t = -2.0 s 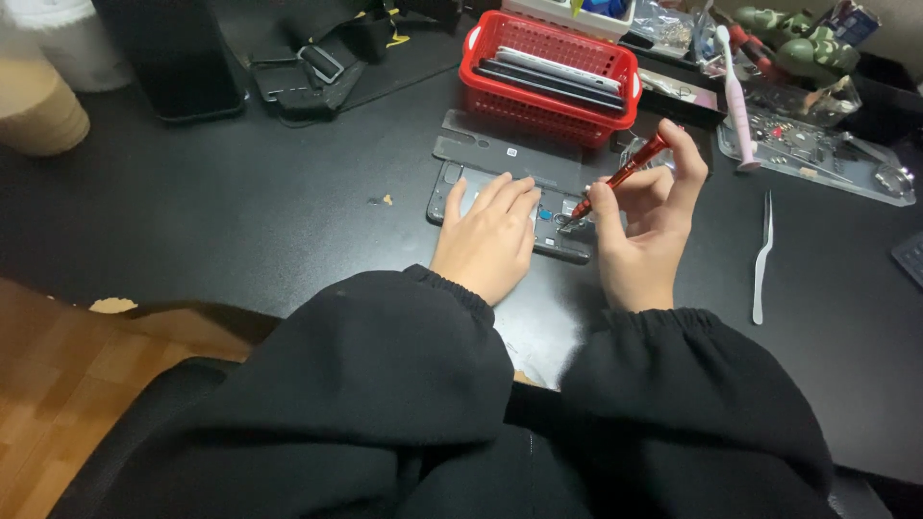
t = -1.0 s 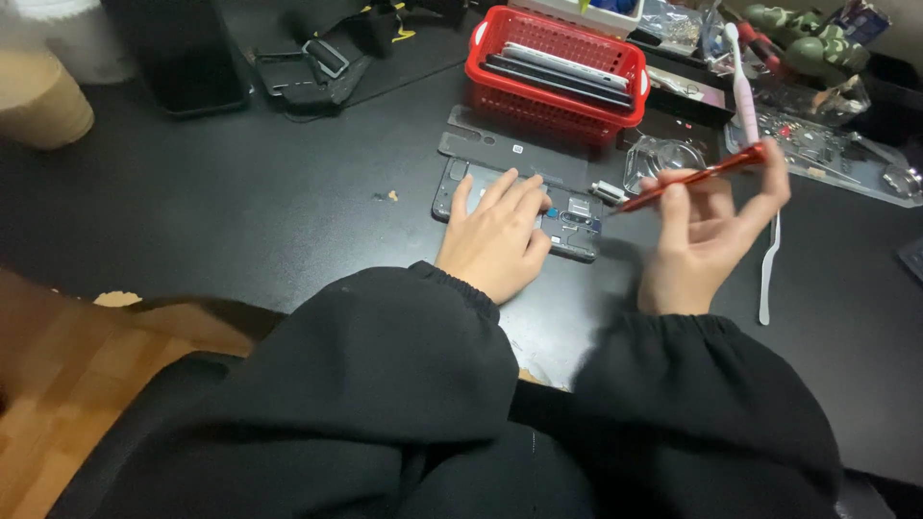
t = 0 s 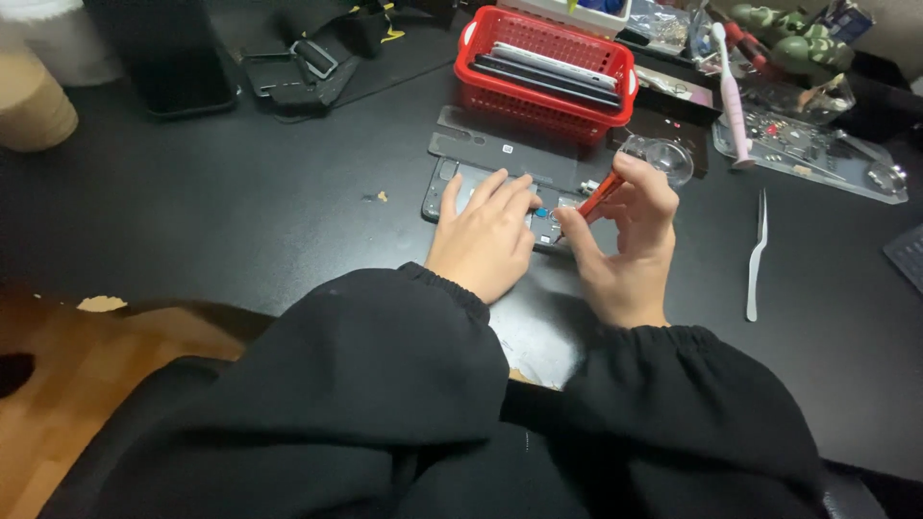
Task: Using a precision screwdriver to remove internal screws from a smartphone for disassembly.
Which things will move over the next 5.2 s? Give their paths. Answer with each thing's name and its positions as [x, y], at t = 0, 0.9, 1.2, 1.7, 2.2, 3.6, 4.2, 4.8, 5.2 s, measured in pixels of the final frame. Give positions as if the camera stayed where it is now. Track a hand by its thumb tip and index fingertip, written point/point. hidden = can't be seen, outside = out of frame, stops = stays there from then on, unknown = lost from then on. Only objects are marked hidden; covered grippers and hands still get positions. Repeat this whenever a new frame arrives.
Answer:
right hand: [560, 210]/[627, 156] [576, 203]/[636, 150] [575, 203]/[629, 144] [573, 207]/[647, 141] [569, 210]/[633, 150] [569, 209]/[630, 142] [572, 210]/[647, 142] [573, 208]/[629, 145] [587, 208]/[649, 142]

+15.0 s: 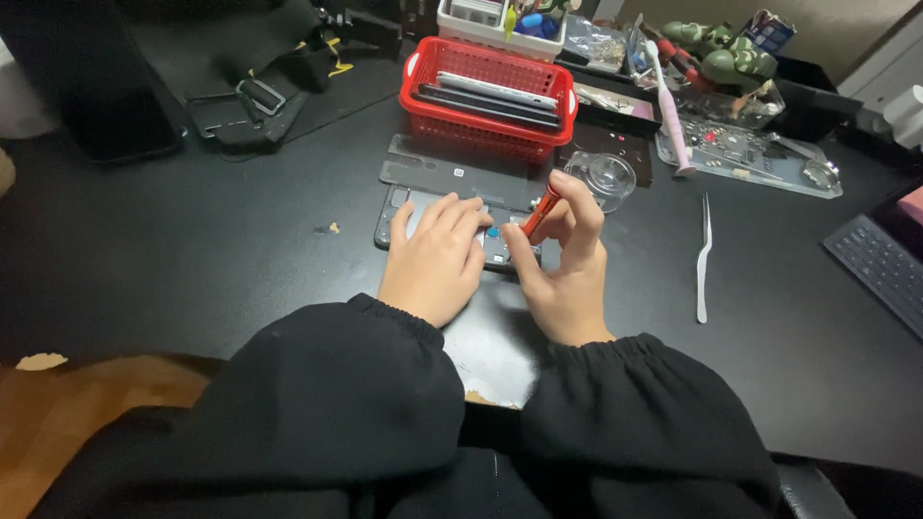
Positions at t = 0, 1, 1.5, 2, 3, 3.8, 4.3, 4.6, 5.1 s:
red precision screwdriver: [534, 221] [546, 212] [548, 212] [560, 208] [695, 177] [700, 176] [670, 195] [585, 200] [578, 200]
right hand: [512, 229]/[567, 171] [519, 231]/[576, 165] [530, 219]/[589, 160] [541, 209]/[605, 158] [696, 164]/[695, 172] [702, 165]/[716, 151] [680, 183]/[679, 174] [585, 184]/[625, 162] [573, 186]/[636, 153]

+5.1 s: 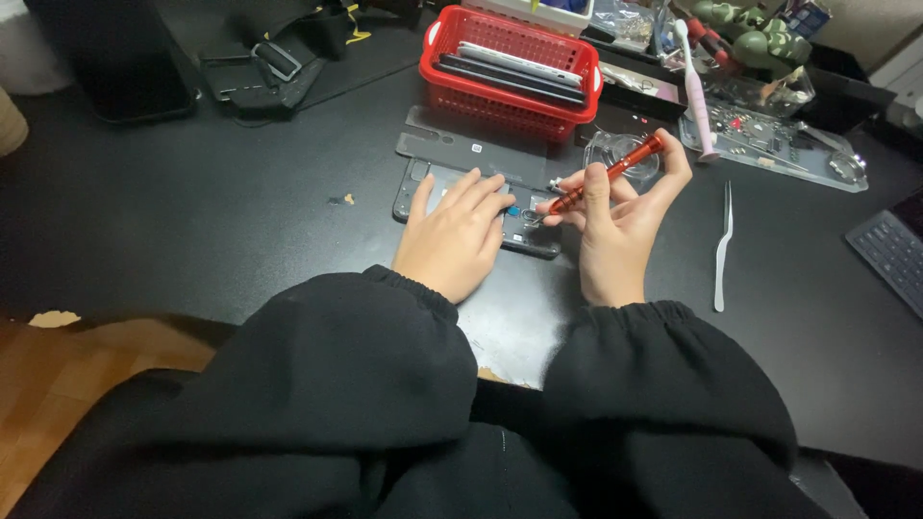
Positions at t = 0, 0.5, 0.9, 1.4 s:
right hand: [595, 164]/[662, 132] [591, 170]/[656, 136] [590, 172]/[654, 138] [586, 172]/[639, 142]

